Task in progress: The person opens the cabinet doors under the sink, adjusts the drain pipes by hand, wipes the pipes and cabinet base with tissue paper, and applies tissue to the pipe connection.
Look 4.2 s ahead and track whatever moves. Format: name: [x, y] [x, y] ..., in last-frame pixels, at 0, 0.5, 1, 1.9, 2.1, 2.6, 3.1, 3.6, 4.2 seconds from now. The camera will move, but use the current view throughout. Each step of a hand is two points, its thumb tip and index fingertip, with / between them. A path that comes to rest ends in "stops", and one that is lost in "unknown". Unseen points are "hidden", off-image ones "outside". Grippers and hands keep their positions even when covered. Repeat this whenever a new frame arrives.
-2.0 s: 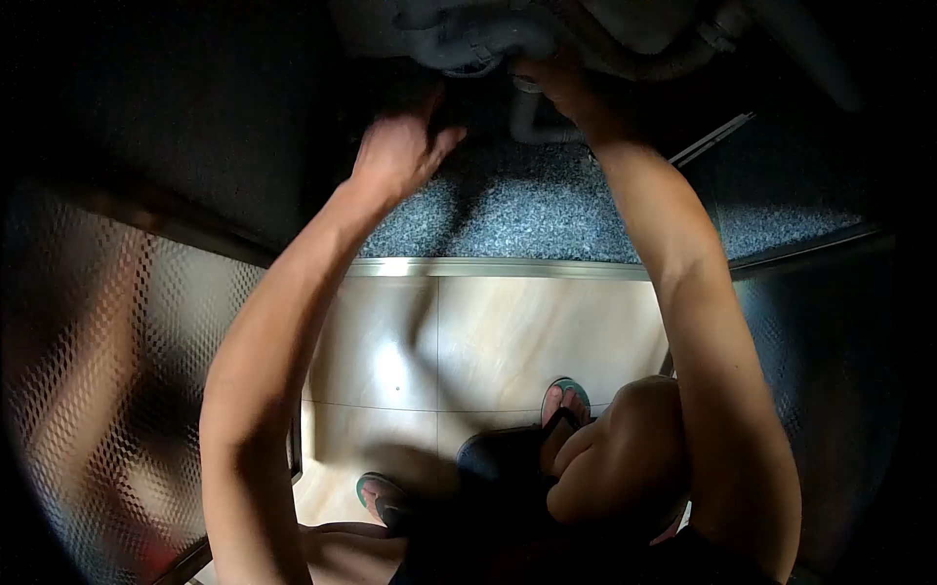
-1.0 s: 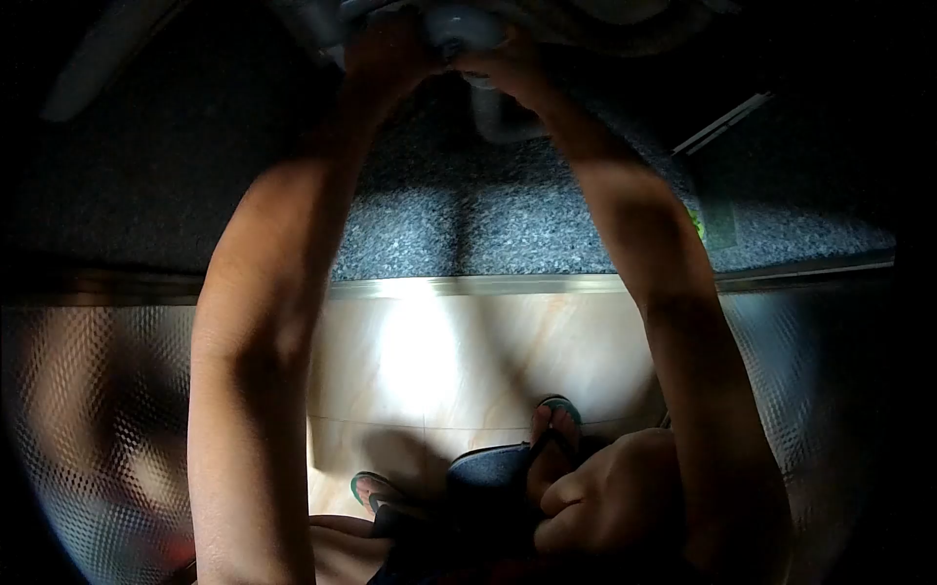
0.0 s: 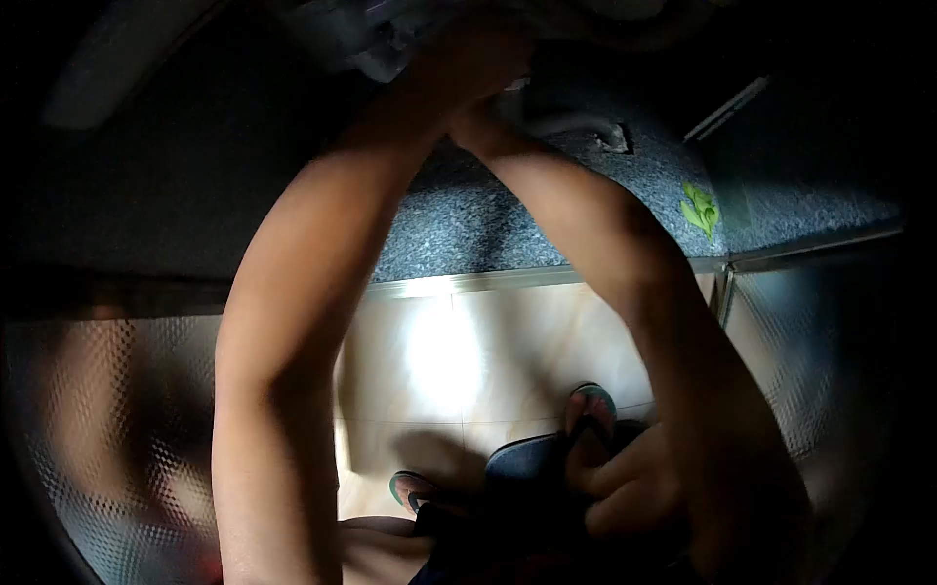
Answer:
right hand: [416, 71]/[434, 49] [410, 68]/[424, 47] [420, 63]/[431, 44] [426, 70]/[432, 51] [434, 77]/[435, 57] [424, 84]/[427, 67] unknown

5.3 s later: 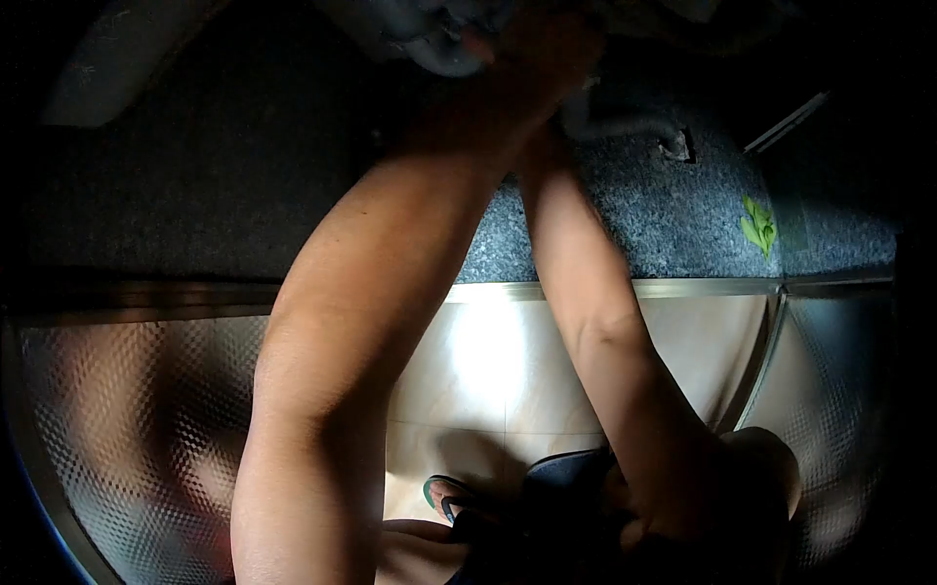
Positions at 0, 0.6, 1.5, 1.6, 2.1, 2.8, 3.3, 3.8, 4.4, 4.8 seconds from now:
left hand: [579, 49]/[581, 16] [584, 67]/[584, 13] [577, 35]/[579, 13] [582, 35]/[585, 12] [575, 40]/[575, 14] [428, 226]/[421, 195] [402, 300]/[401, 275] [395, 315]/[392, 291] stops

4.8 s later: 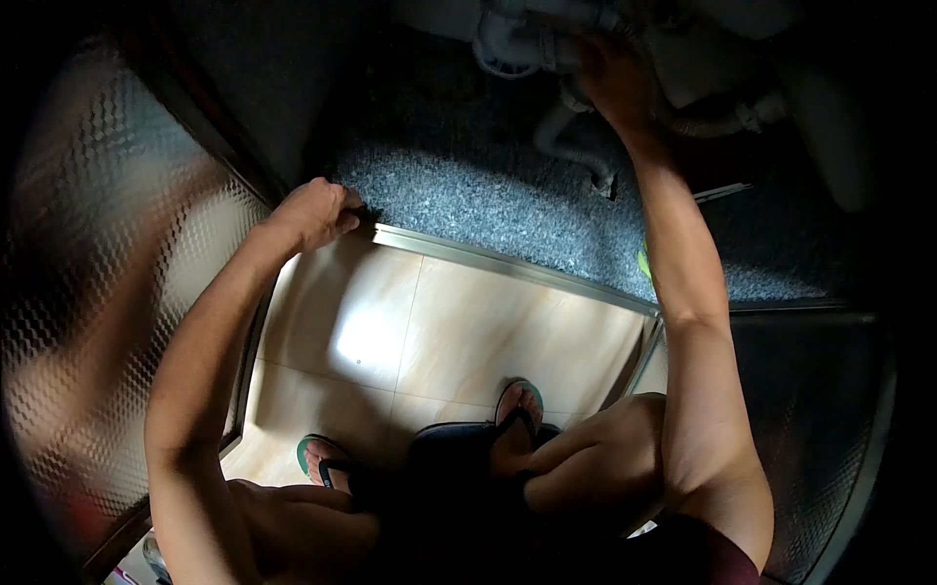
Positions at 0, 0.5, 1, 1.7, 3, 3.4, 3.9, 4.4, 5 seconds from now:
white tissue paper: hidden hidden hidden hidden hidden [597, 92] [379, 85] [395, 121] [519, 65]
left hand: [358, 219]/[355, 200] [352, 222]/[349, 205] [348, 220]/[345, 211] [384, 156]/[388, 134] [387, 169]/[389, 153] [431, 171]/[435, 170] [356, 73]/[412, 89] [437, 90]/[446, 88] [402, 157]/[396, 147]
right hand: [577, 48]/[581, 32] [575, 47]/[586, 43] [534, 85]/[539, 74] [878, 286]/[806, 126] unknown

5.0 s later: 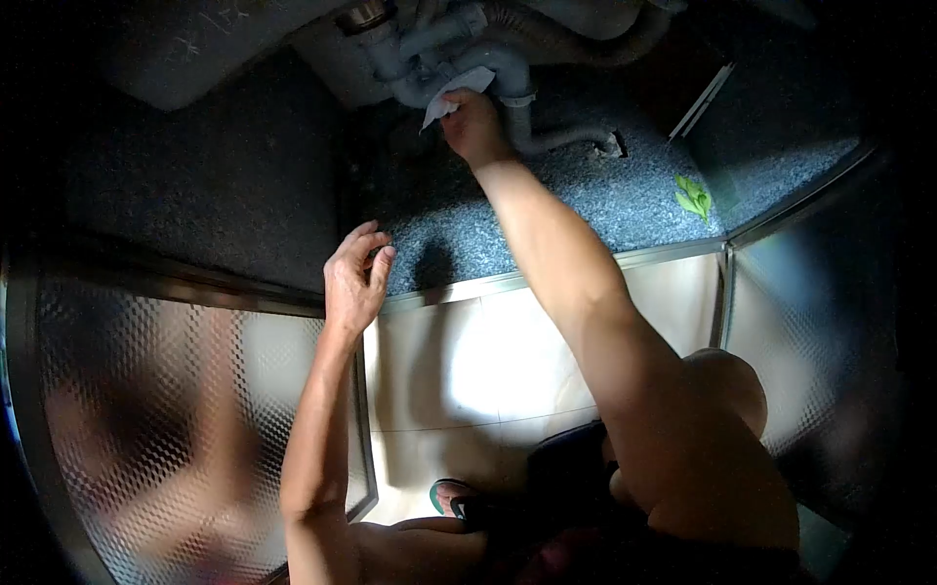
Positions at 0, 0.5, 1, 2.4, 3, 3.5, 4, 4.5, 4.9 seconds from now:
white tissue paper: [457, 92] [455, 89] [456, 114] [439, 135] [465, 94] [467, 98] [512, 175] [500, 163] [490, 154]
left hand: [392, 248]/[386, 239] [406, 262]/[401, 253] [411, 268]/[401, 251] [356, 232]/[372, 211] [422, 267]/[427, 264] [421, 265]/[425, 263] [406, 265]/[409, 263] [415, 262]/[419, 262] [414, 265]/[417, 266]
right hand: [446, 97]/[445, 87] [446, 104]/[448, 93] [455, 133]/[454, 105] [450, 139]/[447, 130] [475, 90]/[460, 77] [471, 102]/[465, 81] [503, 202]/[504, 188] [495, 187]/[487, 169] [484, 172]/[475, 163]

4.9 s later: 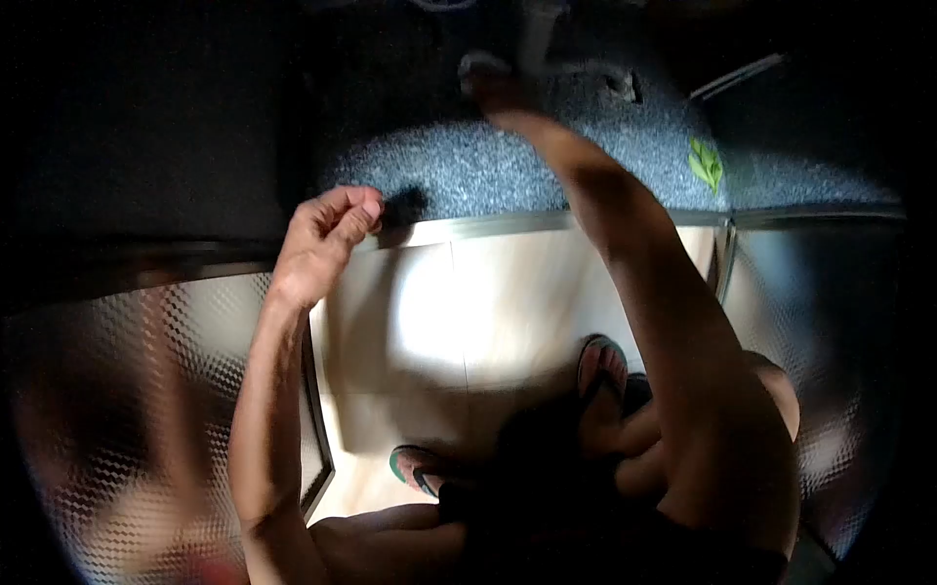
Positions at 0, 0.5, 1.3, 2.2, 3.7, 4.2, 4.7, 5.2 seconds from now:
white tissue paper: [483, 69] [379, 181] [370, 167] hidden [395, 325] [381, 324] [367, 324] [544, 205]
left hand: [381, 210]/[383, 210] [348, 207]/[332, 188] [318, 185]/[341, 168] [274, 200]/[288, 185] [275, 222]/[291, 221] [287, 225]/[302, 211] [307, 226]/[313, 216] [307, 227]/[316, 217]
right hand: [473, 89]/[461, 78] [395, 165]/[378, 156] [398, 160]/[393, 153] [475, 102]/[469, 97] [397, 332]/[385, 327] [419, 378]/[419, 373] [384, 331]/[392, 322] [556, 199]/[560, 202]

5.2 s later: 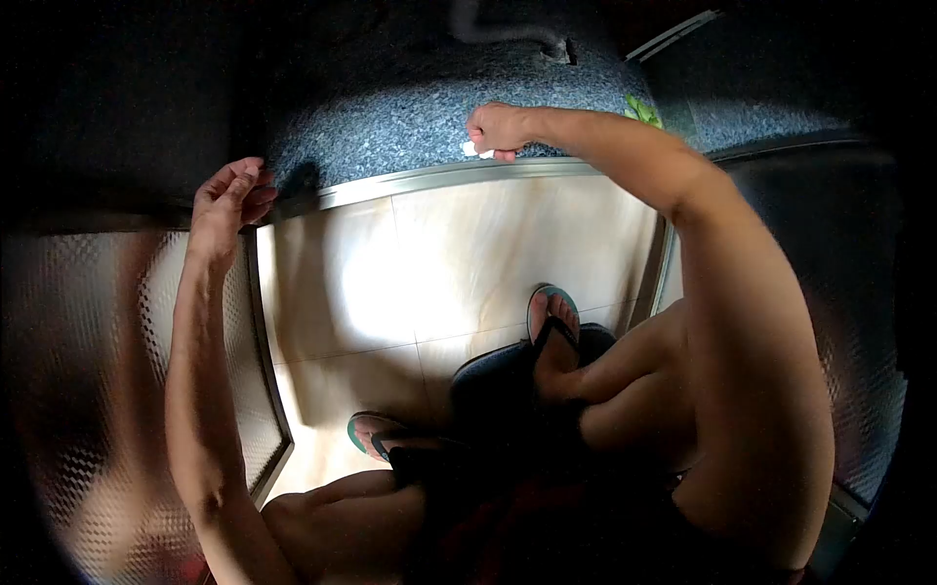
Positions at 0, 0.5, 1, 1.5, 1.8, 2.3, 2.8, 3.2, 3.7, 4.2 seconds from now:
white tissue paper: [477, 149] [406, 27] outside outside outside [352, 33] [206, 217] [282, 70] outside outside
left hand: [252, 166]/[261, 162] [245, 156]/[256, 158] [253, 158]/[264, 161] [257, 153]/[267, 157] [262, 154]/[270, 161] [267, 150]/[276, 150] [255, 175]/[260, 161] [244, 159]/[256, 160] [252, 166]/[260, 174] [261, 158]/[270, 166]
right hand: [489, 143]/[492, 146] [414, 33]/[407, 37] outside outside outside [354, 25]/outside [205, 205]/[156, 159] [280, 69]/[277, 35] outside outside

